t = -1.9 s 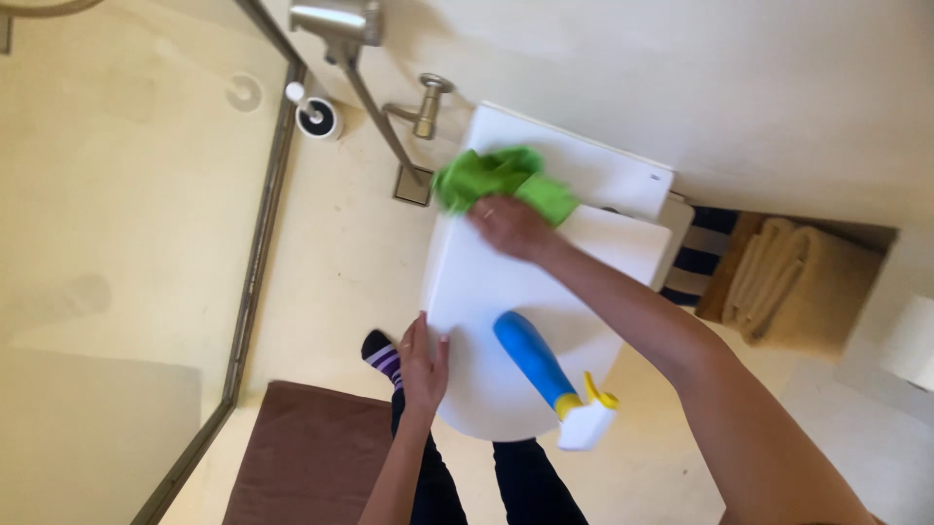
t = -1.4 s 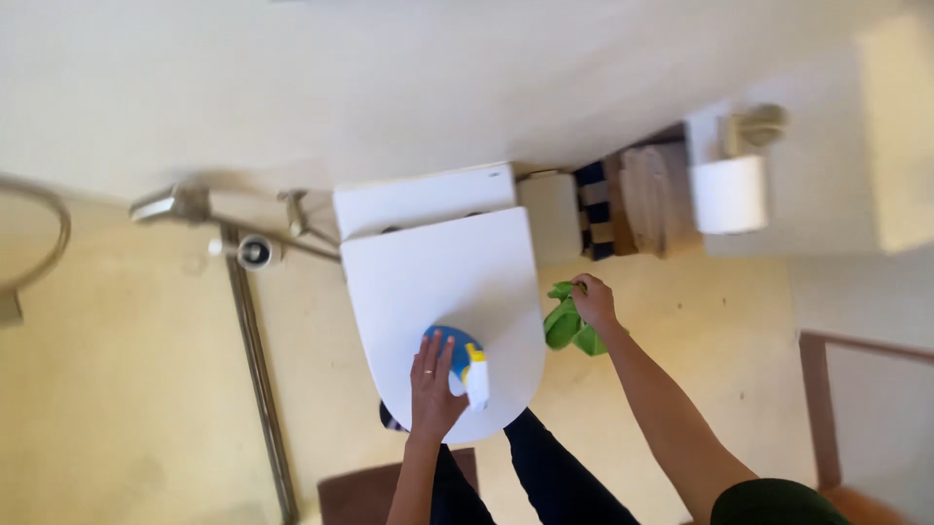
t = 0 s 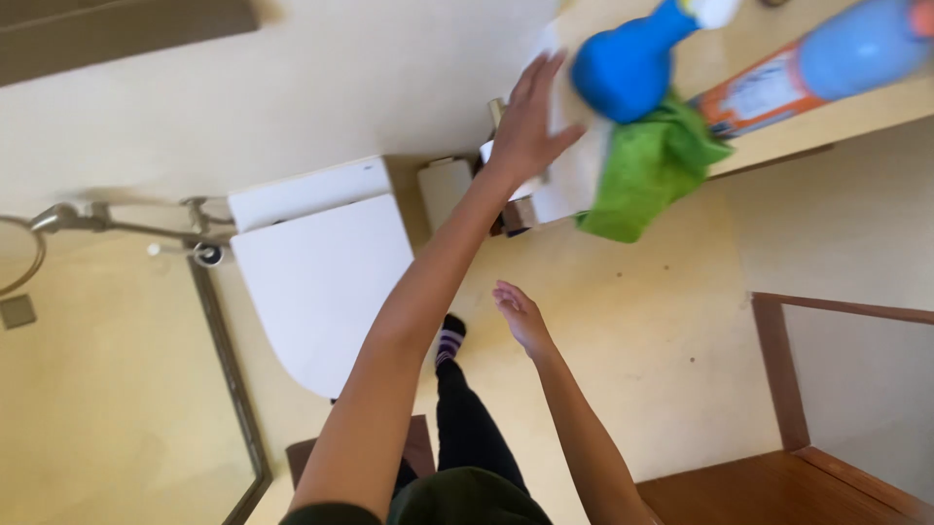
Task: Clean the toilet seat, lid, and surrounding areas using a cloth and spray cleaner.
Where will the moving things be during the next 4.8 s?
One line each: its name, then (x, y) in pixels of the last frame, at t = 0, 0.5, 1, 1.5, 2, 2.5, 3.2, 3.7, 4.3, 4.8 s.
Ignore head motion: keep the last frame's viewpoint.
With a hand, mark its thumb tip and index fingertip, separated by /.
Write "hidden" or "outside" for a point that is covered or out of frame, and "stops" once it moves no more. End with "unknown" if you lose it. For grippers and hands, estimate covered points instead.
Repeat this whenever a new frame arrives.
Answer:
white toilet lid: (321, 289) (337, 296) (293, 294) (267, 184) (254, 167) stops
metal bidet sprayer: (58, 219) (58, 219) (58, 219) (65, 224) (182, 351) (332, 342) (299, 331) (333, 337) (325, 328) (338, 321)
left hand: (573, 137)/(548, 65) (188, 319)/(142, 305) (89, 254)/(30, 225) (69, 236)/(47, 219) (185, 360)/(172, 343) (254, 383)/(255, 362) (246, 390)/(249, 369) (188, 223)/(137, 166) (159, 98)/(60, 14) (121, 76)/(65, 14)
right hand: (498, 303)/(497, 286) (423, 337)/(433, 338) (451, 308)/(444, 291) (379, 179)/(402, 155) (150, 391)/(181, 345) (314, 344)/(324, 353) (281, 340)/(290, 341) (317, 337)/(321, 343) (313, 325)/(313, 336) (326, 319)/(325, 329)

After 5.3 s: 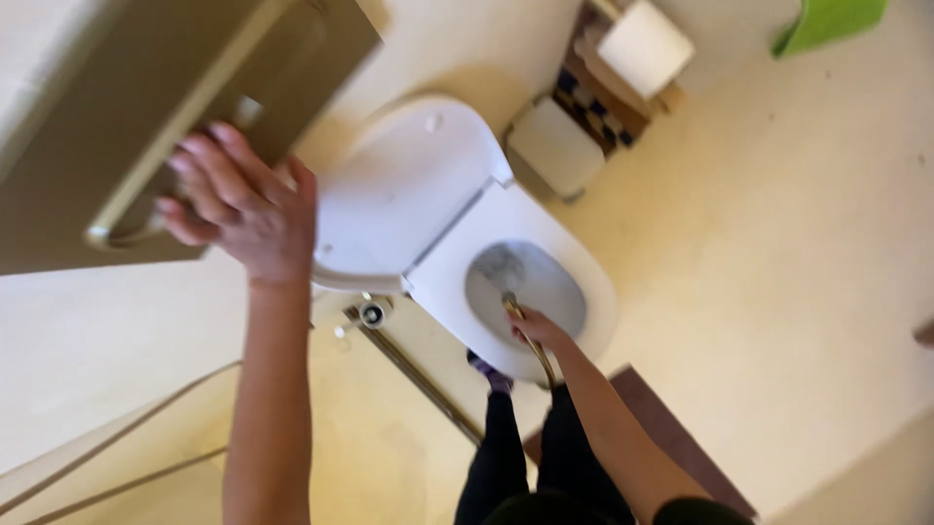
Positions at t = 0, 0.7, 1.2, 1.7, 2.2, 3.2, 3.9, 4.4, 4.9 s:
white toilet lid: (397, 193) (397, 193) (397, 193) (397, 193) (397, 193) (397, 193) (397, 193) (390, 198) (383, 213)
metal bidet sprayer: (515, 311) (504, 315) (502, 312) (500, 318) (507, 319) (448, 373) (263, 335) (288, 327) (276, 335)
left hand: (271, 162)/(213, 131) (274, 156)/(203, 120) (273, 151)/(207, 119) (257, 164)/(216, 111) (481, 330)/(463, 304) (454, 381)/(440, 366) (281, 339)/(260, 326) (304, 330)/(278, 322) (347, 311)/(290, 293)
right hand: (504, 315)/(506, 322) (494, 327)/(499, 327) (491, 325)/(497, 325) (489, 331)/(495, 330) (497, 337)/(502, 332) (463, 428)/(462, 368) (485, 374)/(486, 353) (323, 258)/(308, 225) (333, 254)/(303, 213)

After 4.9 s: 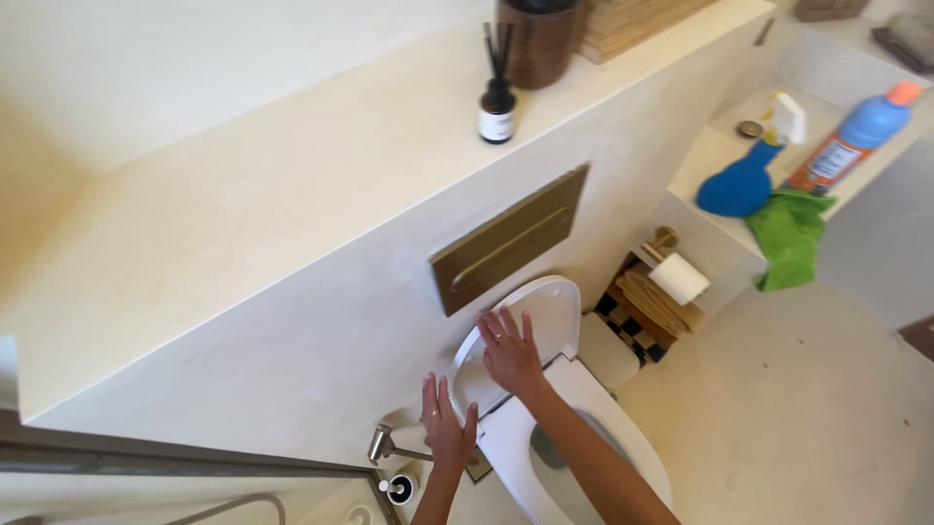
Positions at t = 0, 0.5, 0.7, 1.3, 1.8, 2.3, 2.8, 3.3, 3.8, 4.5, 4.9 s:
green cleaning cloth: (788, 236) (788, 236) (788, 236) (788, 236) (788, 236) (788, 236) (788, 236) (788, 236) (788, 236) (766, 245) (690, 258)
white toilet lid: (518, 338) (572, 418) (579, 448) (547, 443) (551, 437) stops
white toilet paper roll: (679, 280) (679, 280) (679, 280) (679, 280) (679, 280) (679, 280) (664, 277) (672, 276) (671, 276) (677, 288) (700, 335)
left hand: (473, 408)/(441, 381) (571, 524)/(561, 487) outside outside (662, 463)/(634, 437) (674, 284)/(646, 288) (651, 281)/(642, 287) (644, 294)/(642, 296) (675, 281)/(652, 287) (678, 293)/(659, 291) (695, 333)/(672, 327)
right hand: (488, 354)/(482, 320) (602, 492)/(603, 476) outside outside outside/(810, 510) (838, 378)/(827, 362) (739, 317)/(721, 302) (691, 290)/(673, 271) (684, 300)/(675, 270) (765, 239)/(773, 213) (701, 263)/(706, 239)

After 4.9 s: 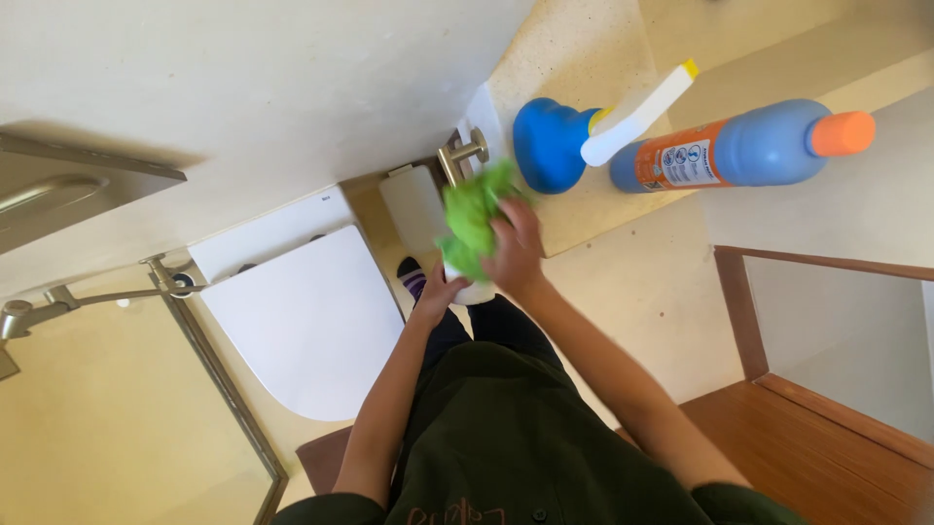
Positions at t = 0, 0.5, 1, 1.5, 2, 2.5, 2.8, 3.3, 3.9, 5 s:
green cleaning cloth: (473, 219) (454, 151) (434, 139) (450, 162) (452, 224) (453, 209) (432, 167) (584, 234) (574, 217) (585, 211)
white toilet paper roll: (470, 284) (416, 292) (404, 282) (399, 289) (411, 278) (415, 250) (422, 257) (487, 283) (465, 207) (463, 209)
left hand: (469, 279)/(459, 255) (418, 301)/(406, 280) (406, 291)/(394, 273) (397, 300)/(385, 279) (412, 288)/(401, 270) (420, 258)/(407, 241) (425, 263)/(409, 245) (489, 286)/(477, 264) (472, 210)/(452, 199) (403, 250)/(417, 225)
right hand: (478, 234)/(493, 210) (446, 149)/(443, 132) (433, 180)/(424, 130) (452, 189)/(458, 152) (442, 212)/(452, 195) (464, 239)/(473, 198) (453, 191)/(456, 155) (585, 251)/(613, 216) (597, 212)/(619, 176) (445, 243)/(456, 215)

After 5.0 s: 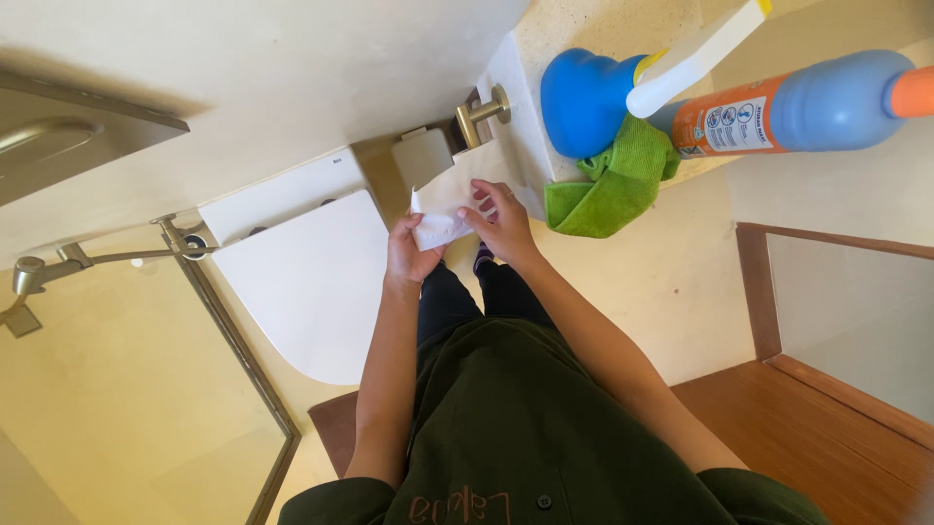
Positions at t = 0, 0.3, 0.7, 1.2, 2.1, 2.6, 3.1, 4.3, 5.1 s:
left hand: (417, 217)/(432, 191) (413, 214)/(426, 194) (428, 212)/(420, 198) (387, 212)/(422, 207) (410, 199)/(445, 190) (361, 217)/(393, 219) (399, 199)/(425, 185) (411, 206)/(425, 212) (404, 213)/(412, 215)
right hand: (462, 211)/(474, 181) (454, 210)/(456, 192) (456, 211)/(460, 197) (423, 236)/(418, 213) (451, 223)/(449, 215) (395, 245)/(392, 243) (465, 193)/(468, 188) (464, 187)/(471, 186) (433, 217)/(415, 203)

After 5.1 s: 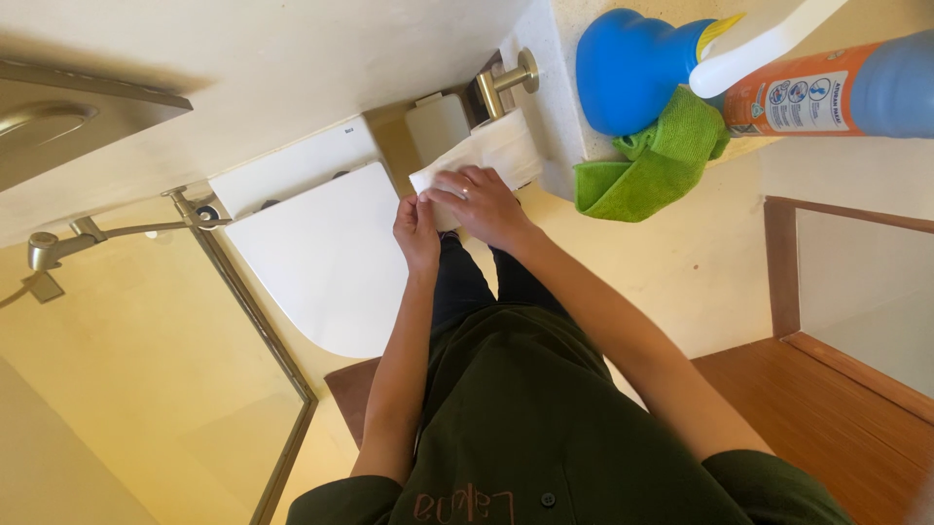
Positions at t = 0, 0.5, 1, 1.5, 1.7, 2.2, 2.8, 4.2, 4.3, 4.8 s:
left hand: (422, 195)/(431, 196) (422, 200)/(405, 192) (436, 206)/(423, 195) (448, 219)/(428, 218) (449, 217)/(435, 212) (450, 210)/(443, 205) (448, 208)/(448, 203) (435, 200)/(441, 194) (440, 197)/(445, 191) (439, 203)/(436, 192)
right hand: (453, 201)/(435, 186) (451, 184)/(414, 180) (455, 174)/(428, 184) (442, 174)/(423, 186) (446, 172)/(427, 182) (443, 175)/(438, 177) (434, 184)/(429, 179) (428, 180)/(416, 166) (430, 170)/(416, 162) (437, 177)/(435, 173)

